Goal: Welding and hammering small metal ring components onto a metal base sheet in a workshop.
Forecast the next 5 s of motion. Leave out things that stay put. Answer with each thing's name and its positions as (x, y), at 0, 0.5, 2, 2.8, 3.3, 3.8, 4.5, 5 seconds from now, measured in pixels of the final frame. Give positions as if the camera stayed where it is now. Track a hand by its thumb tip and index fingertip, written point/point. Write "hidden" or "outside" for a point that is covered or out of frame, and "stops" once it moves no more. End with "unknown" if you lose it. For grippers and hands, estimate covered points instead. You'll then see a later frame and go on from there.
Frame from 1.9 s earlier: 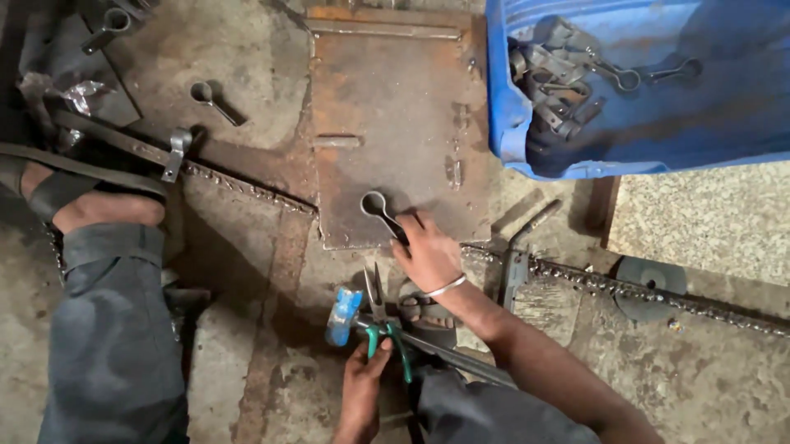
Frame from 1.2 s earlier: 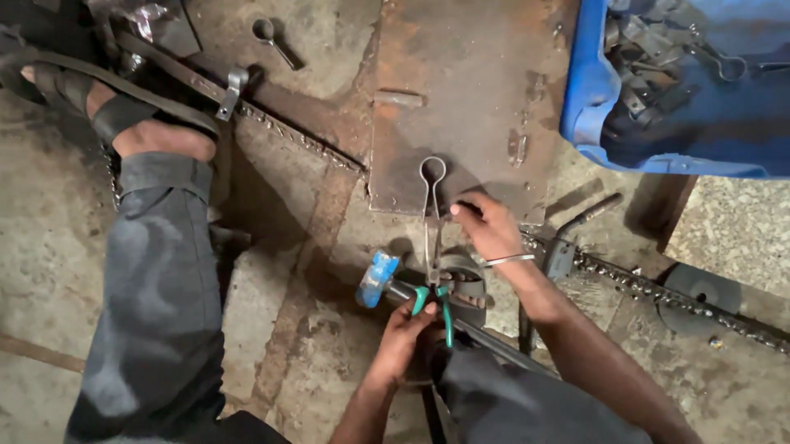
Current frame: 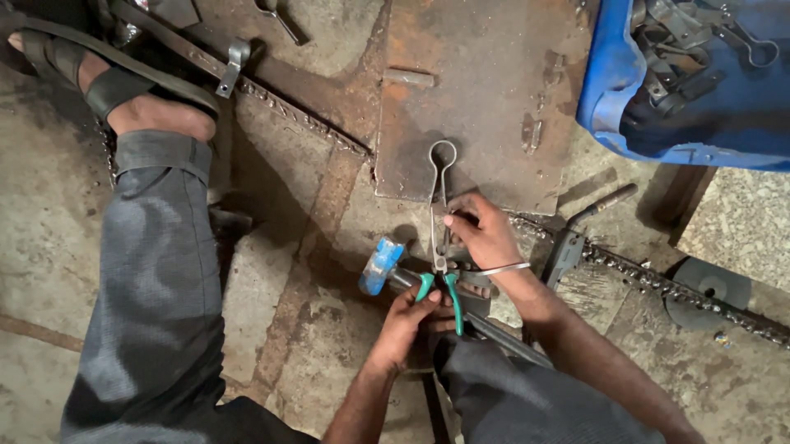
green-handled pliers: (439, 270) (437, 265) (434, 261) (437, 254) (441, 251) (437, 251) (444, 252) (447, 256)
left hand: (435, 293)/(445, 292) (428, 286)/(439, 285) (425, 279)/(439, 276) (428, 274)/(440, 273) (434, 274)/(452, 264) (427, 271)/(450, 264) (452, 270)/(467, 275) (447, 267)/(473, 277)
right hand: (446, 222)/(450, 208) (446, 215)/(455, 197) (444, 212)/(453, 193) (449, 210)/(457, 188) (446, 220)/(453, 197) stops

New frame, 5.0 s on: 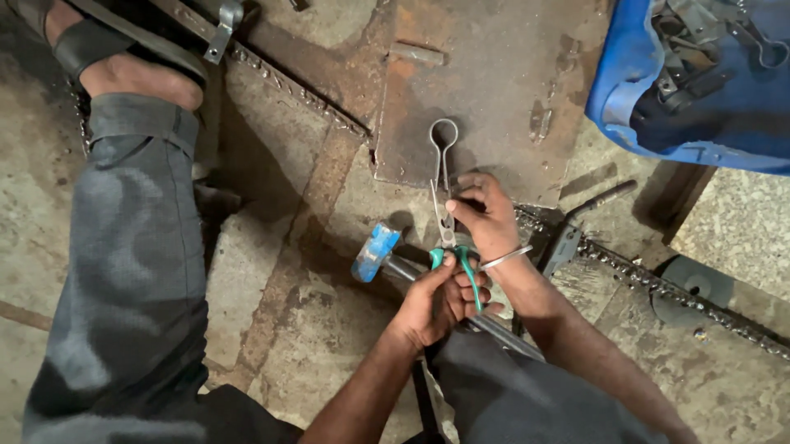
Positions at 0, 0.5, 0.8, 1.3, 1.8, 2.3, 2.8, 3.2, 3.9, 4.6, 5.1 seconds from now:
metal ring clamp: (443, 149) (444, 150) (445, 149) (443, 149) (376, 88) (443, 148) (440, 146) (435, 151) (436, 155) (425, 154) (424, 159)
green-handled pliers: (448, 243) (448, 244) (446, 242) (445, 244) (393, 209) (437, 237) (437, 230) (432, 240) (436, 242) (427, 242) (424, 246)
blue-headed hammer: (407, 269) (407, 269) (407, 269) (406, 274) (495, 267) (521, 200) (501, 179) (549, 207) (517, 98) (501, 76) (501, 76)
welding torch: (562, 247) (562, 247) (562, 247) (562, 247) (562, 247) (562, 247) (562, 247) (562, 247) (562, 247) (568, 252) (555, 275)
left hand: (448, 254)/(474, 266) (455, 263)/(474, 268) (457, 262)/(469, 268) (452, 257)/(461, 272) (411, 232)/(426, 244) (443, 253)/(451, 271) (445, 253)/(450, 269) (440, 254)/(446, 272) (444, 256)/(454, 274) (435, 256)/(443, 272) (434, 262)/(442, 276)
right hand: (449, 207)/(461, 181) (449, 208)/(461, 183) (447, 206)/(458, 180) (465, 254)/(468, 242) (510, 304)/(513, 300) (534, 250)/(533, 265) (529, 229)/(532, 236) (535, 243)/(539, 237) (527, 156)/(556, 143) (544, 270)/(571, 267) (552, 308)/(550, 296)

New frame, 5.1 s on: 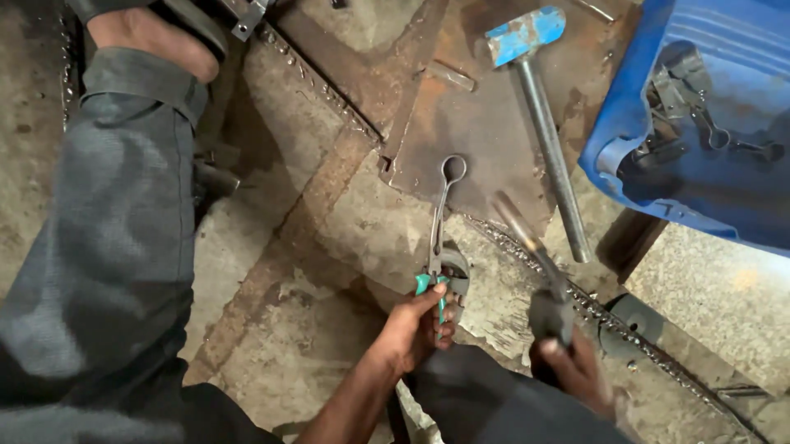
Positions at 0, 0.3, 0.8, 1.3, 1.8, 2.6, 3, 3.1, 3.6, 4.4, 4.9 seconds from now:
welding torch: (551, 314) (522, 288) (511, 285) (512, 287) (510, 289) (508, 287) (509, 286) (520, 285) (523, 319) (522, 300) (517, 298)
right hand: (546, 346)/(540, 333) (532, 302)/(518, 320) (525, 301)/(510, 315) (525, 303)/(509, 320) (524, 303)/(514, 328) (520, 305)/(503, 316) (526, 302)/(508, 319) (533, 301)/(512, 315) (519, 336)/(514, 331) (524, 318)/(513, 337) (519, 317)/(496, 322)

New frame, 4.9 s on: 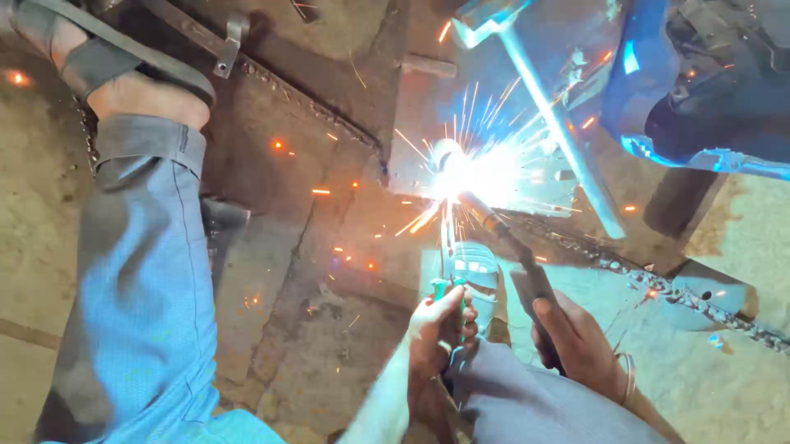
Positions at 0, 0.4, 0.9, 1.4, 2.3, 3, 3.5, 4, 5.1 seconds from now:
metal ring clamp: (448, 170) (451, 179) (450, 180) (453, 169) (463, 168) (475, 167) (483, 166) stops
green-handled pliers: (448, 270) (447, 269) (446, 270) (441, 259) (433, 251) (446, 258) (453, 257) (455, 254) (463, 252)
welding torch: (531, 286) (526, 284) (551, 285) (589, 308) (547, 288) stops
left hand: (458, 290)/(464, 299) (457, 291)/(464, 299) (455, 288)/(462, 298) (454, 278)/(457, 279) (447, 266)/(429, 267) (443, 280)/(432, 282) (447, 275)/(438, 279) (447, 273)/(437, 283) (458, 270)/(468, 275)
right hand: (541, 302)/(521, 308) (539, 304)/(527, 319) (554, 298)/(535, 307) (576, 318)/(575, 323) (456, 272)/(444, 265) (453, 281)/(443, 275) (457, 280)/(446, 275) (460, 278)/(446, 273) (470, 274)/(457, 279)

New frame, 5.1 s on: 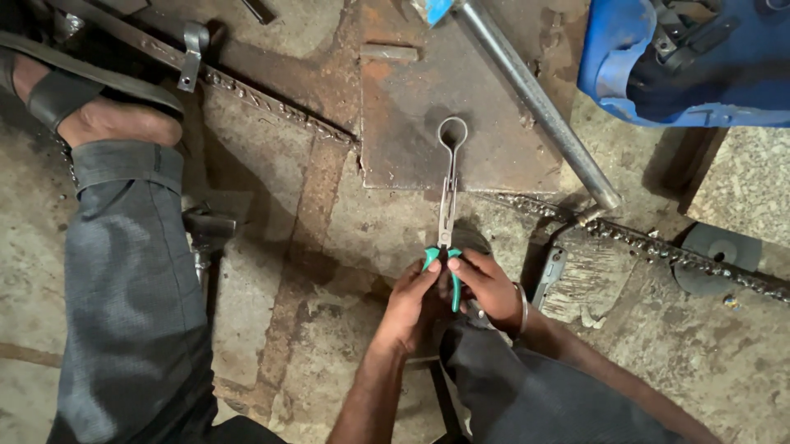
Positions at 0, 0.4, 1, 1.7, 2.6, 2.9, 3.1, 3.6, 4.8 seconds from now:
metal ring clamp: (453, 148) (439, 140) (431, 139) (352, 74) (351, 39) (355, 18) (346, 48) (400, 113) (401, 163)
green-handled pliers: (443, 242) (440, 235) (434, 236) (368, 194) (313, 112) (312, 114) (314, 117) (399, 210) (398, 249)
blue-headed hammer: (517, 74) (517, 74) (517, 74) (491, 83) (452, 75) (521, 43) (440, 72) (520, 93) (474, 80)
left hand: (435, 262)/(448, 266) (440, 258)/(455, 256) (442, 260)/(455, 269) (384, 222)/(394, 233) (310, 151)/(296, 160) (304, 147)/(295, 161) (312, 150)/(299, 166) (403, 236)/(414, 252) (402, 274)/(416, 284)
right hand: (454, 264)/(442, 269) (454, 256)/(447, 259) (508, 194)/(524, 174) (516, 209)/(522, 213) (493, 193)/(493, 210) (525, 201)/(515, 213) (493, 183)/(497, 196) (549, 199)/(576, 194) (545, 310)/(556, 291)

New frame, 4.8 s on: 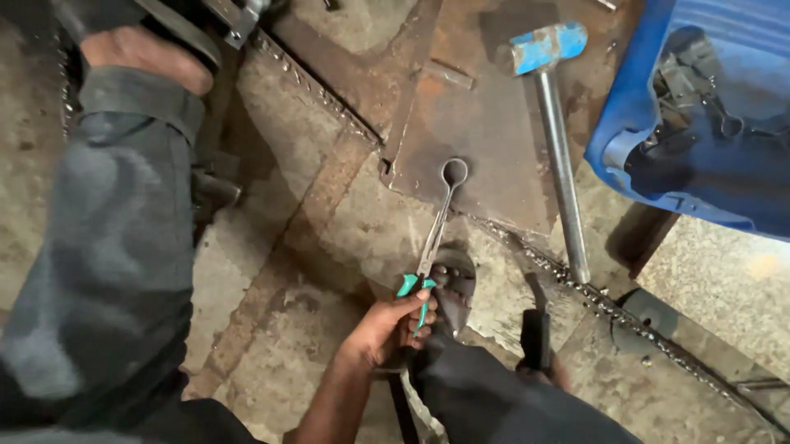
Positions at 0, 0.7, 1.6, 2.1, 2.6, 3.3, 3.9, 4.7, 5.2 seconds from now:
welding torch: (536, 333) (531, 306) (524, 303) (520, 297) (520, 300) (520, 300) (520, 301) (530, 342) (512, 325)
left hand: (424, 293)/(431, 306) (421, 295)/(425, 307) (422, 296)/(426, 307) (417, 297)/(424, 297) (418, 298)/(423, 302) (420, 296)/(424, 306) (420, 297)/(425, 308) (425, 295)/(429, 305) (434, 281)/(446, 296)
right hand: (527, 361)/(537, 344) (543, 323)/(530, 337) (539, 316)/(518, 330) (533, 316)/(509, 317) (534, 321)/(514, 320) (534, 317)/(508, 319) (535, 319)/(508, 318) (530, 353)/(535, 344) (518, 315)/(535, 299)

